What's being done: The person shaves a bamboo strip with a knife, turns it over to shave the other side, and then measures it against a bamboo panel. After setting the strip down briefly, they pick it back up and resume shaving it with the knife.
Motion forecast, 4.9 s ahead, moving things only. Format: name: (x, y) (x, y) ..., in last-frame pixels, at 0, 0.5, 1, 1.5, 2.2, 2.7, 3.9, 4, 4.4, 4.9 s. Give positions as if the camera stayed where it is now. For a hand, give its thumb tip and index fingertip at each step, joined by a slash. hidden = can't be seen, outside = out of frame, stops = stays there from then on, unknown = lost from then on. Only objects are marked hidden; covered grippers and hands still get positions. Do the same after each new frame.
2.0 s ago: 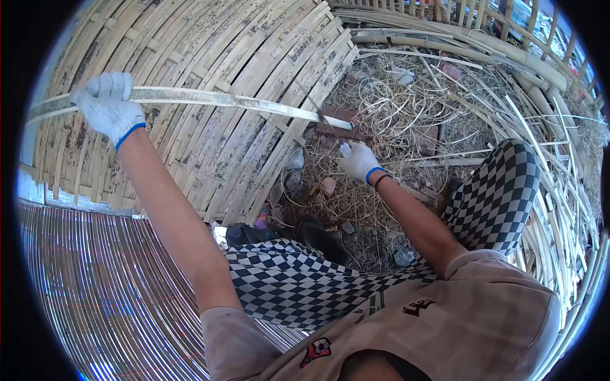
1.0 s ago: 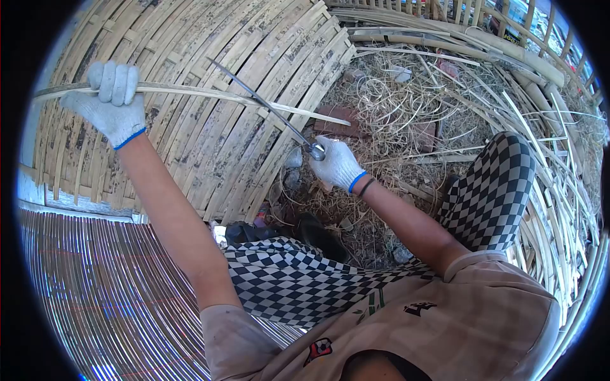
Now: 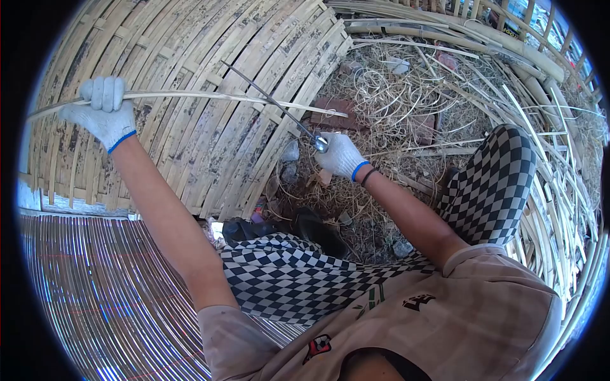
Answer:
long bamboo strip: (186, 93) (189, 89) (193, 83) (191, 87) (197, 88) (193, 91) (185, 86) stops
long knife: (281, 109) (295, 103) (322, 109) (348, 129) (315, 105) (329, 106) (323, 79) (323, 69) (331, 95) (350, 119)
left hand: (58, 123)/(90, 106) (54, 120)/(86, 103) (46, 112)/(81, 96) (50, 119)/(84, 100) (46, 117)/(82, 104) (58, 94)/(83, 107) (67, 81)/(84, 105) (70, 77)/(84, 104) stops
right hand: (324, 152)/(322, 147) (332, 147)/(330, 141) (344, 146)/(345, 144) (354, 165)/(358, 164) (337, 144)/(341, 144) (346, 142)/(349, 140) (345, 127)/(348, 120) (344, 119)/(346, 113) (353, 135)/(356, 128) (362, 149)/(367, 146)

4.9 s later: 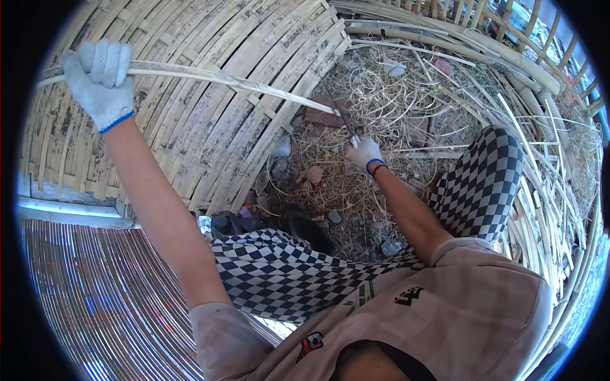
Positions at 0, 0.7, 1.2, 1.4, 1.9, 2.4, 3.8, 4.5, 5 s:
long bamboo strip: (186, 71) (177, 67) (182, 76) (187, 78) (186, 84) (188, 70) (188, 73) (181, 83) (189, 62)
long knife: (343, 118) (348, 115) (335, 119) (340, 119) (349, 128) (279, 85) (292, 93) (350, 129) (262, 72)
left hand: (71, 50)/(85, 80) (80, 37)/(91, 64) (71, 50)/(87, 77) (75, 52)/(88, 82) (71, 67)/(89, 92) (71, 60)/(102, 60) (63, 76)/(102, 65) (61, 107)/(99, 84) (56, 76)/(100, 68)
right hand: (353, 149)/(358, 146) (351, 154)/(358, 155) (344, 153)/(347, 149) (346, 150)/(351, 147) (349, 155)/(352, 151) (310, 136)/(311, 127) (310, 143)/(309, 139) (351, 157)/(355, 158) (294, 139)/(293, 134)

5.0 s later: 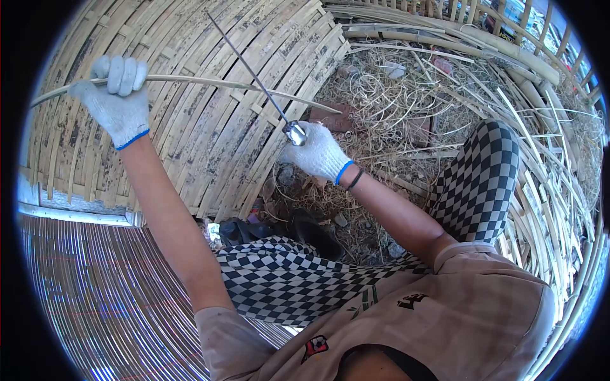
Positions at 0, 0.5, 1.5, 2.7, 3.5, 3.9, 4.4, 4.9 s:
long bamboo strip: (186, 79) (190, 78) (183, 83) (157, 91) (178, 24) (174, 27) (173, 36) (175, 84)
long knife: (259, 83) (276, 92) (350, 133) (332, 178) stops
left hand: (62, 96)/(103, 88) (69, 80)/(105, 79) (70, 87)/(106, 87) (71, 66)/(96, 46) outside (143, 3)/outside (147, 6)/(161, 3) outside
right hand: (293, 147)/(293, 142) (304, 149)/(308, 147) (350, 168)/(352, 172) (330, 122)/(320, 129) (327, 184)/(327, 197) (337, 213)/(343, 211) (338, 221)/(341, 217) (340, 215)/(344, 202)

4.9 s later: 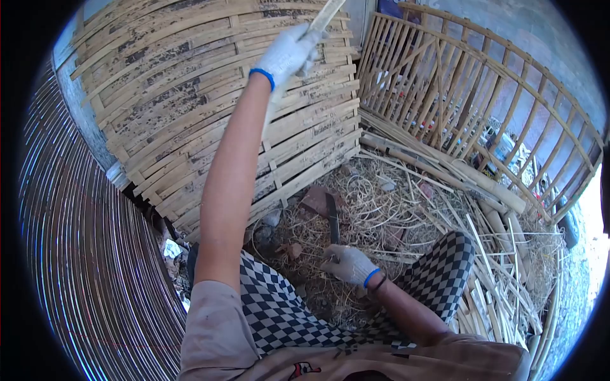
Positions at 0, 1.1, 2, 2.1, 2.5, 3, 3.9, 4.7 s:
long bamboo strip: (275, 100) (293, 159) (259, 114) (272, 122) (306, 133) (304, 137) stops
long knife: (334, 224) (334, 224) (334, 224) (334, 224) (336, 231) (338, 226) (337, 206) (338, 202)
left hand: (321, 36)/(326, 41) (280, 155)/(280, 137) outside outside (294, 48)/(301, 64) (288, 50)/(295, 65) (272, 52)/(281, 68) (272, 56)/(280, 73)
right hand: (325, 265)/(329, 258) (347, 228)/(354, 217) (342, 230)/(348, 221) (343, 230)/(348, 222) (329, 262)/(340, 256) (332, 252)/(341, 253) (333, 238)/(336, 240) (334, 236)/(338, 235)

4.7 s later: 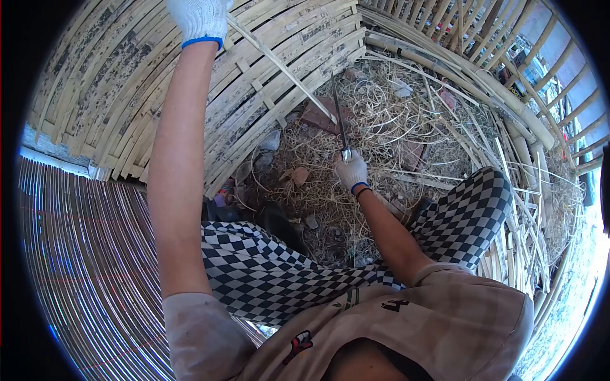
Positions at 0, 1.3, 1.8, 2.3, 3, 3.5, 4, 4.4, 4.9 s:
long knife: (340, 119) (342, 115) (348, 127) (339, 130) (339, 130) (341, 121) (344, 132) (357, 69) (345, 65)
right hand: (340, 160)/(345, 157) (345, 152)/(348, 148) (344, 161)/(344, 161) (344, 161)/(349, 158) (342, 171)/(344, 169) (342, 156)/(345, 155) (341, 159)/(347, 163) (344, 119)/(345, 116) (338, 125)/(337, 115)

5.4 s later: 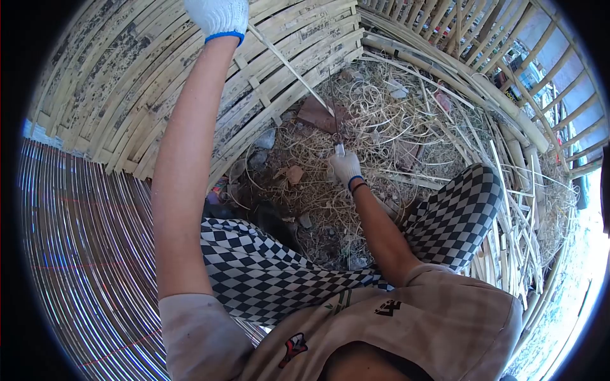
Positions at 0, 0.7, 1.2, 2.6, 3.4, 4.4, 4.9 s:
long knife: (335, 116) (340, 129) (341, 136) (350, 75) (332, 124) (359, 72) (345, 75)
right hand: (334, 157)/(336, 159) (339, 161)/(344, 165) (338, 166)/(344, 166) (336, 127)/(338, 124) (331, 154)/(333, 157) (340, 110)/(342, 113) (334, 115)/(339, 117)

